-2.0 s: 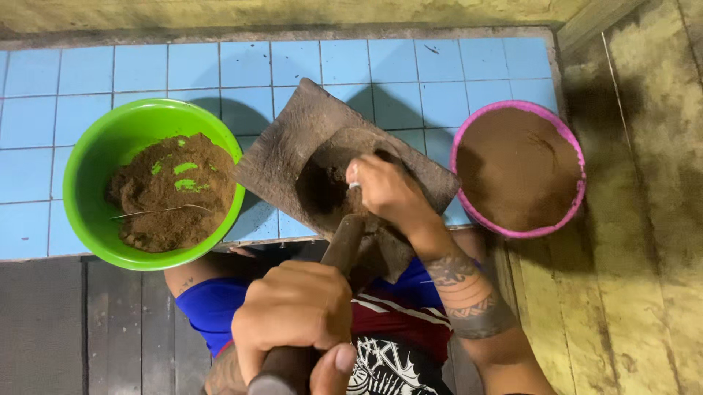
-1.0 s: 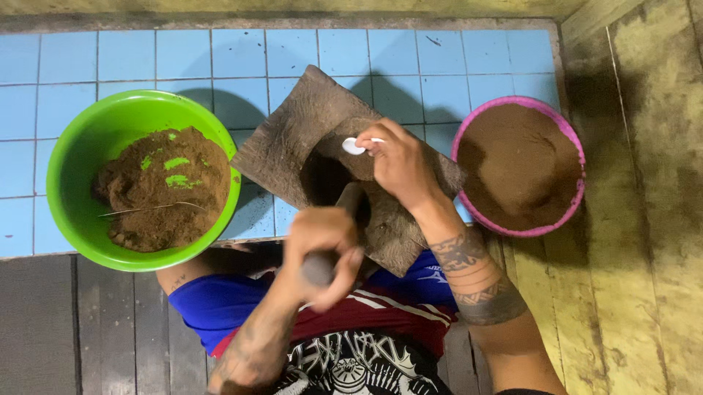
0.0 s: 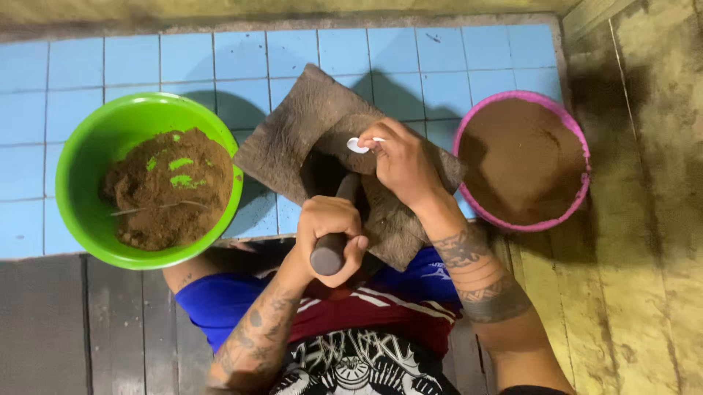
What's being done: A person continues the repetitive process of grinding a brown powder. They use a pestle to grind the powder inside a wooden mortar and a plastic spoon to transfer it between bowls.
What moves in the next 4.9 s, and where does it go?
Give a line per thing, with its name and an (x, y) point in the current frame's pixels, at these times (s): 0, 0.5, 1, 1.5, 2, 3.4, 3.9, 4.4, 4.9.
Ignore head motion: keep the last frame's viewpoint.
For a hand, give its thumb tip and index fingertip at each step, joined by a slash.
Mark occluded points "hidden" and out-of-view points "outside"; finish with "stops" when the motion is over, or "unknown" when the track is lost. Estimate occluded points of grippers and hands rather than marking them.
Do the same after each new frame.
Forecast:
dark wooden pestle: (339, 212) (314, 259) (355, 205) (347, 243) (343, 202) (329, 205) (322, 234) (340, 224) (342, 208)
white plastic spoon: (365, 143) (363, 151) (364, 166) (359, 171) (352, 159) (362, 146) (358, 162) (353, 170) (350, 150)
left hand: (366, 237)/(347, 253) (361, 348)/(323, 362) (381, 243)/(365, 254) (394, 310)/(361, 321) (375, 240)/(354, 260) (347, 225)/(330, 242) (352, 296)/(315, 313) (372, 269)/(340, 284) (373, 250)/(355, 260)
right hand: (364, 140)/(362, 147) (363, 142)/(360, 152) (354, 164)/(355, 172) (359, 169)/(355, 181) (358, 161)/(347, 165) (360, 142)/(360, 151) (367, 164)/(354, 172) (382, 184)/(366, 186) (352, 147)/(347, 153)

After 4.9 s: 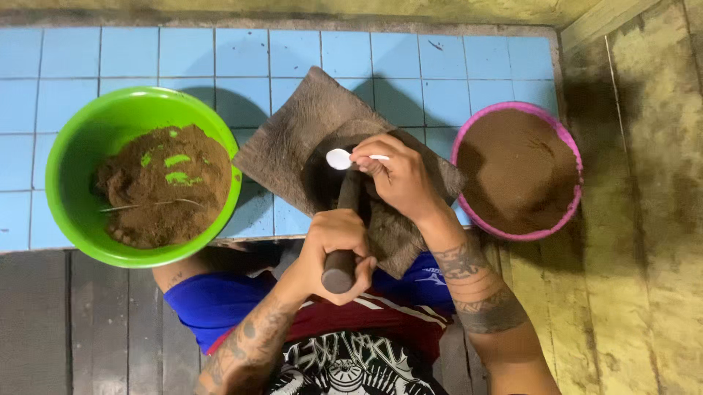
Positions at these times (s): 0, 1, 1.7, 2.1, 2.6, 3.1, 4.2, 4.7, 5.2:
dark wooden pestle: (346, 216) (335, 253) (338, 230) (349, 217) (343, 259) (333, 226) hidden (344, 240) (352, 221)
white plastic spoon: (355, 158) (356, 174) (361, 175) (362, 164) (362, 172) (352, 157) hidden (352, 181) (371, 166)
left hand: (376, 260)/(358, 268) (369, 311)/(332, 325) (367, 262)/(344, 276) (377, 252)/(358, 261) (378, 302)/(343, 313) (357, 229)/(341, 247) (255, 167)/(255, 156) (370, 244)/(342, 264) (390, 239)/(371, 253)
right hand: (357, 155)/(351, 161) (376, 188)/(357, 193) (354, 171)/(356, 184) (359, 160)/(358, 165) (363, 165)/(362, 175) (347, 152)/(350, 156) unknown

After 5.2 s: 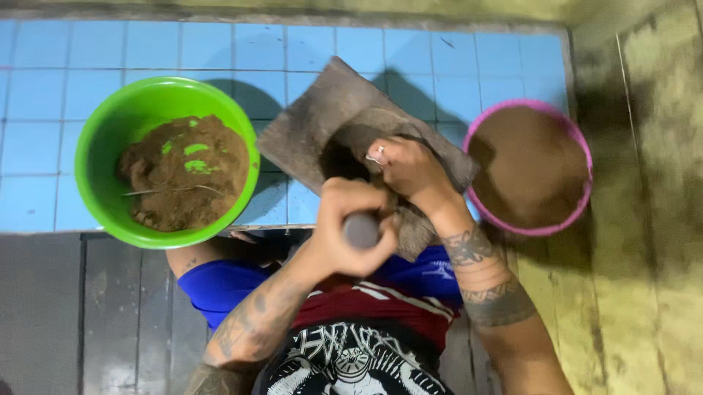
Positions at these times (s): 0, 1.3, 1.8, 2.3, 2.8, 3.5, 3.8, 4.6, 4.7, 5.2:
dark wooden pestle: (358, 203) (361, 197) (367, 221) (360, 204) (347, 193) (343, 197) (336, 199) (334, 206) stops
white plastic spoon: (377, 157) (374, 144) (371, 164) (368, 165) (383, 146) (366, 152) (373, 149) (413, 170) stops
left hand: (394, 221)/(375, 235) (397, 243)/(371, 246) (416, 268)/(394, 279) (395, 241)/(377, 250) (363, 226)/(346, 242) (359, 219)/(341, 237) (358, 224)/(341, 240) (345, 234)/(329, 252) (343, 234)/(327, 253) (340, 239)/(325, 256)
right hand: (372, 155)/(374, 162) (374, 145)/(368, 153) (364, 163)/(365, 174) (370, 165)/(361, 173) (380, 145)/(377, 150) (360, 145)/(356, 146) (379, 139)/(368, 142) (433, 168)/(418, 169) stops

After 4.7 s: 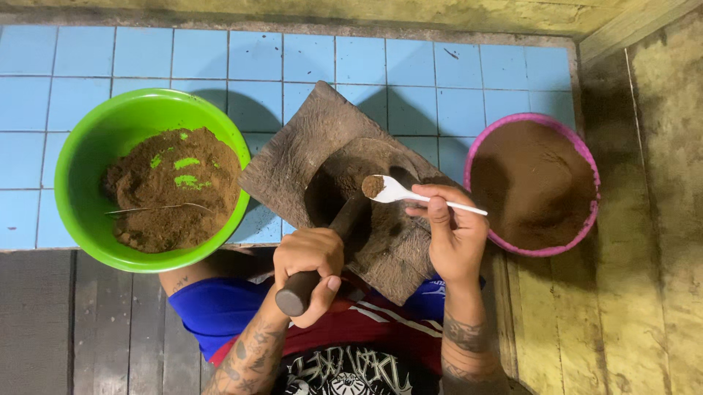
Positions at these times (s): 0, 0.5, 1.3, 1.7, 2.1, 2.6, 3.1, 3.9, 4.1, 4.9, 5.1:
dark wooden pestle: (331, 241) (327, 243) (325, 247) (344, 230) (354, 196) (338, 193) (347, 251) (351, 237) (350, 240) (351, 225) (347, 250)
white plastic spoon: (415, 196) (415, 197) (411, 204) (377, 178) (388, 153) (368, 178) (369, 173) (366, 163) (365, 169) stops
left hand: (341, 274)/(324, 292) (337, 278)/(322, 294) (334, 280)/(321, 297) (365, 254)/(349, 270) (389, 172)/(374, 194) (357, 166)/(341, 201) (383, 260)/(345, 279) (386, 258)/(358, 274) (381, 258)/(356, 272) (374, 247)/(349, 266) (382, 277)/(353, 297)
right hand: (438, 196)/(421, 193) (437, 198)/(422, 194) (426, 205)/(412, 204) (379, 174)/(371, 172) (377, 174)/(376, 162) (379, 175)/(368, 172) (366, 163)/(363, 172) (361, 155)/(359, 162) (363, 157)/(359, 166) (366, 164)/(368, 173) (360, 164)/(366, 177)

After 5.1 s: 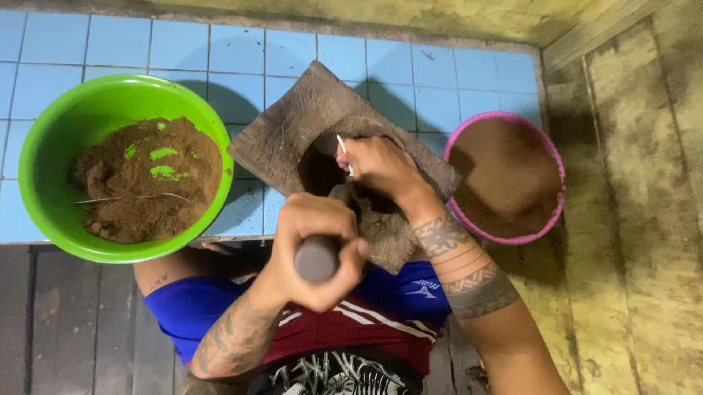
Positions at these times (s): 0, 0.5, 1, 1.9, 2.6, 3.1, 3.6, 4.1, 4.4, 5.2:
dark wooden pestle: (331, 217) (342, 213) (342, 202) (356, 203) (355, 210) (346, 195) (341, 228) (335, 212) (347, 218) (347, 203)
left hand: (364, 241)/(337, 263) (371, 231)/(347, 250) (376, 213)/(356, 228) (392, 226)/(371, 239) (387, 235)/(368, 250) (376, 202)/(355, 222) (379, 242)/(355, 270) (360, 215)/(343, 246) (382, 229)/(355, 257) (374, 211)/(353, 233)
right hand: (342, 152)/(348, 165) (341, 140)/(348, 150) (340, 142)/(343, 147) (340, 140)/(345, 149) (339, 142)/(347, 149) (335, 160)/(344, 157) (331, 157)/(346, 160) (335, 153)/(346, 155) (335, 158)/(348, 160) (336, 149)/(345, 153)

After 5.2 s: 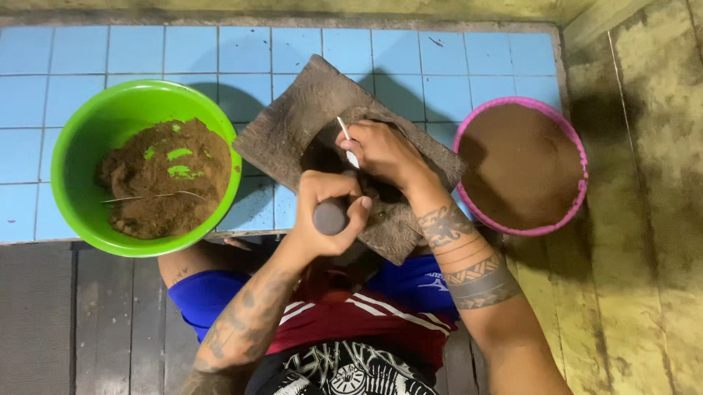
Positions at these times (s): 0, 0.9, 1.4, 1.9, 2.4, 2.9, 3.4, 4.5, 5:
dark wooden pestle: (341, 194) (330, 197) (330, 202) (344, 197) (327, 198) (335, 197) (317, 214) (319, 191) (333, 189)
white plastic spoon: (348, 144) (347, 146) (347, 135) (367, 160) (363, 154) (364, 150) (361, 167) (360, 154) (370, 142)
left hand: (368, 201)/(348, 224) (352, 208)/(331, 231) (360, 221)/(337, 246) (373, 227)/(349, 238) (351, 200)/(336, 226) (368, 212)/(347, 228) (356, 232)/(328, 258) (337, 191)/(323, 216) (363, 217)/(337, 235)
right hand: (338, 142)/(348, 146) (341, 149)/(350, 144) (340, 133)/(344, 134) (368, 167)/(359, 164) (372, 166)/(355, 157) (362, 150)/(362, 151) (365, 172)/(354, 174) (370, 164)/(356, 158) (365, 144)/(364, 153)

